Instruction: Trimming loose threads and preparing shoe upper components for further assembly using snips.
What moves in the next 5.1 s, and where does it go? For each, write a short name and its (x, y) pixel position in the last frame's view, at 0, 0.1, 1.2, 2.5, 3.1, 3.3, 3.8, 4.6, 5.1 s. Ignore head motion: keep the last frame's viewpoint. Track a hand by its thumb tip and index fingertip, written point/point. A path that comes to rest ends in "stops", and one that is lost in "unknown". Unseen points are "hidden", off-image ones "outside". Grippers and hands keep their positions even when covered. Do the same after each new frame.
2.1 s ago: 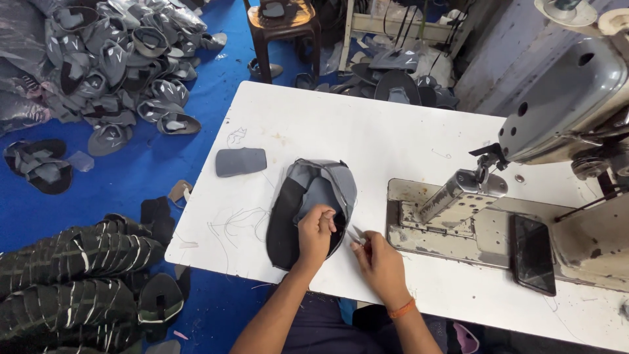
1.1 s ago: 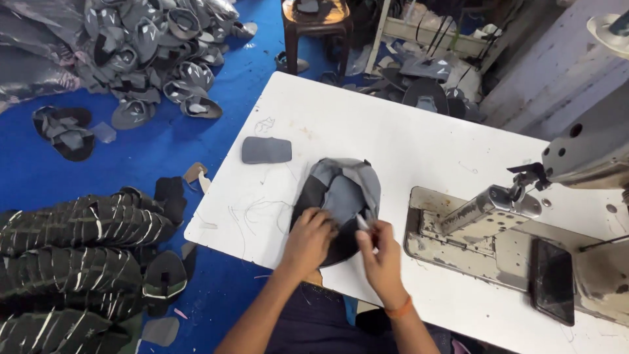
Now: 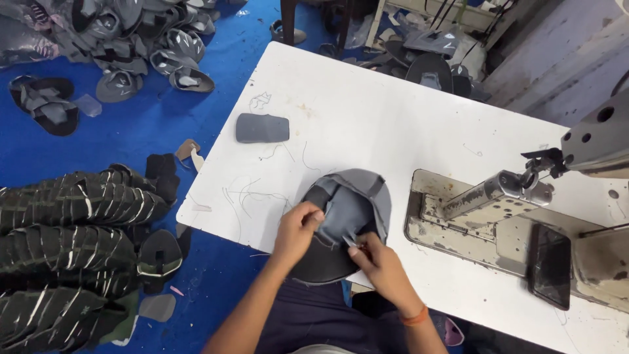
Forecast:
metal thread snips: (352, 243) (353, 236) (338, 243) (350, 229) (349, 227) (353, 227) (351, 231) (351, 231) (357, 235)
left hand: (324, 222)/(324, 224) (317, 218)/(315, 220) (330, 246)/(328, 246) (282, 222)/(275, 214) outside/(417, 277) (262, 338)/(261, 270) (329, 242)/(328, 216) (262, 174)/(257, 165) (349, 186)/(344, 188)
right hand: (351, 248)/(359, 247) (351, 244)/(355, 244) (338, 251)/(352, 248) (350, 241)/(357, 237) (347, 239)/(357, 235) (350, 238)/(360, 233) (350, 242)/(359, 237) (348, 242)/(358, 235) (354, 246)/(365, 240)

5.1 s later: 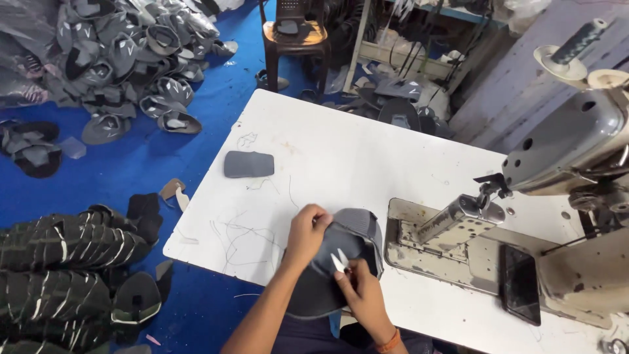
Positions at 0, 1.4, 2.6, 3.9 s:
metal thread snips: (340, 263) (348, 256) (324, 247) hidden
gray shoe upper with black lining: (332, 262) (345, 289) (342, 295) (305, 215)
left hand: (332, 216)/(327, 218) (321, 230)/(324, 229) (311, 249)/(312, 247) (283, 192)/(286, 191)
right hand: (338, 274)/(348, 267) (342, 267)/(357, 258) (323, 257)/(332, 248) (416, 292)/(416, 291)

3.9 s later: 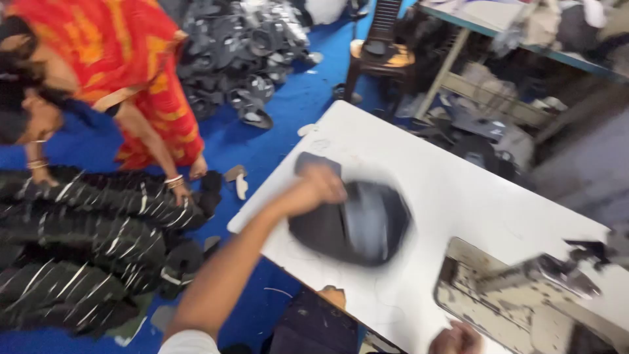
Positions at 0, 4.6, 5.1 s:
gray shoe upper with white logo: hidden (396, 116) (433, 117)
left hand: (335, 196)/(337, 195) (376, 133)/(374, 103) (407, 103)/(410, 100)

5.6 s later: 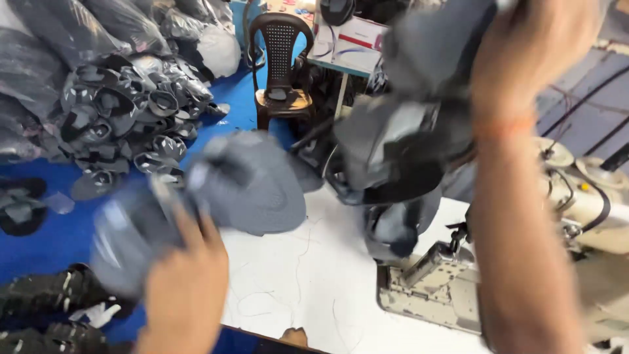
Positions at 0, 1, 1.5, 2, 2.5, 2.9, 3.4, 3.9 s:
metal thread snips: hidden (459, 348) outside outside outside outside (329, 342) (319, 345)
bunch of gray shoe uppers: (403, 138) (368, 246) stops
gray shoe upper with white logo: (138, 236) (296, 338) (295, 346) (286, 344) (288, 344) (295, 351) stops
gray shoe upper with white logo: (251, 184) (288, 269) stops
left hand: (202, 257)/(204, 224) (306, 350)/(308, 335) outside/(291, 339) outside/(297, 342) (298, 348)/(299, 348) (288, 300)/(287, 296) (303, 317)/(315, 311) (306, 344)/(315, 332)
right hand: outside (432, 342)/(436, 333) outside/(365, 345) outside outside outside outside/(341, 350) outside/(333, 350)

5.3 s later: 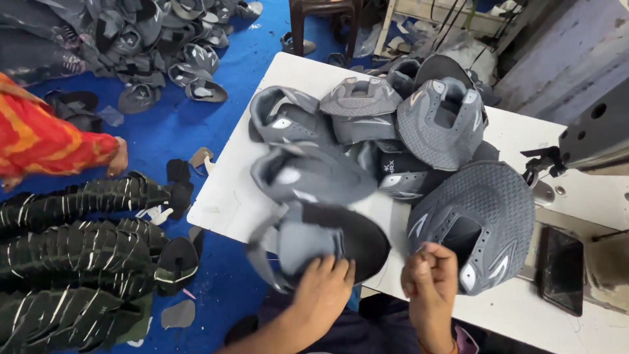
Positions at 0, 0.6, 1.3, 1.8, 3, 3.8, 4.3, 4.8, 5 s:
metal thread snips: (407, 256) (356, 253) (346, 213) (340, 211) (341, 215) (426, 244) (434, 255) (430, 257) (433, 238)
gray shoe upper with white logo: (319, 246) (321, 254) (320, 213) (315, 214) (315, 217) (359, 240) (361, 254) (356, 280) (289, 145)
left hand: (342, 284)/(349, 262) (342, 237)/(337, 232) (346, 189)/(343, 190) (338, 194)/(335, 195) (291, 171)/(291, 173) (366, 326)/(358, 305) (336, 262)/(338, 240) (339, 258)/(344, 241) (232, 108)/(231, 105)
right hand: (424, 261)/(426, 249) (353, 269)/(364, 259) (345, 222)/(357, 214) (341, 218)/(352, 216) (344, 225)/(351, 218) (404, 258)/(400, 230) (410, 260)/(411, 251) (419, 254)/(418, 259) (419, 236)/(409, 237)

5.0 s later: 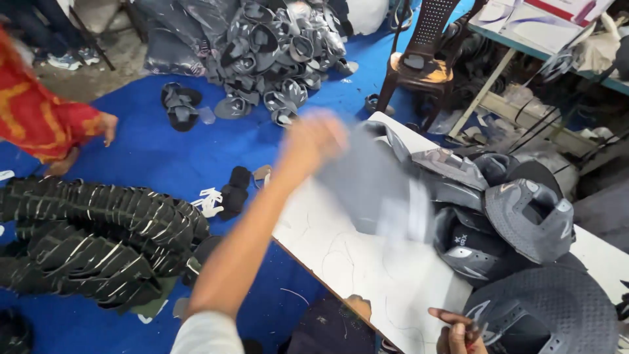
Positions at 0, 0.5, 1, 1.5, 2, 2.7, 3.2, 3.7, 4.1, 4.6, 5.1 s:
metal thread snips: (474, 332) (435, 327) (403, 301) (380, 299) (372, 302) (378, 297) (375, 292) (374, 320) (366, 318) (368, 315) (447, 323)
gray shoe upper with white logo: (388, 208) (382, 218) (352, 293) (353, 305) (352, 303) (355, 302) (355, 294) (361, 293) (358, 294) (352, 297) (393, 253)
left hand: (336, 139)/(336, 136) (395, 231)/(386, 195) (363, 307)/(352, 272) (368, 282)/(369, 283) (374, 270)/(372, 274) (372, 236)/(373, 237) (362, 335)/(356, 317) (356, 306)/(362, 301) (357, 303)/(359, 300) (314, 254)/(315, 249) (364, 292)/(370, 287)
right hand: (459, 324)/(447, 321) (423, 318)/(413, 312) (401, 292)/(398, 289) (382, 308)/(397, 308) (373, 308)/(381, 308) (376, 301)/(382, 305) (374, 300)/(387, 299) (372, 335)/(386, 324) (368, 326)/(383, 326) (367, 321)/(378, 313) (437, 332)/(446, 325)

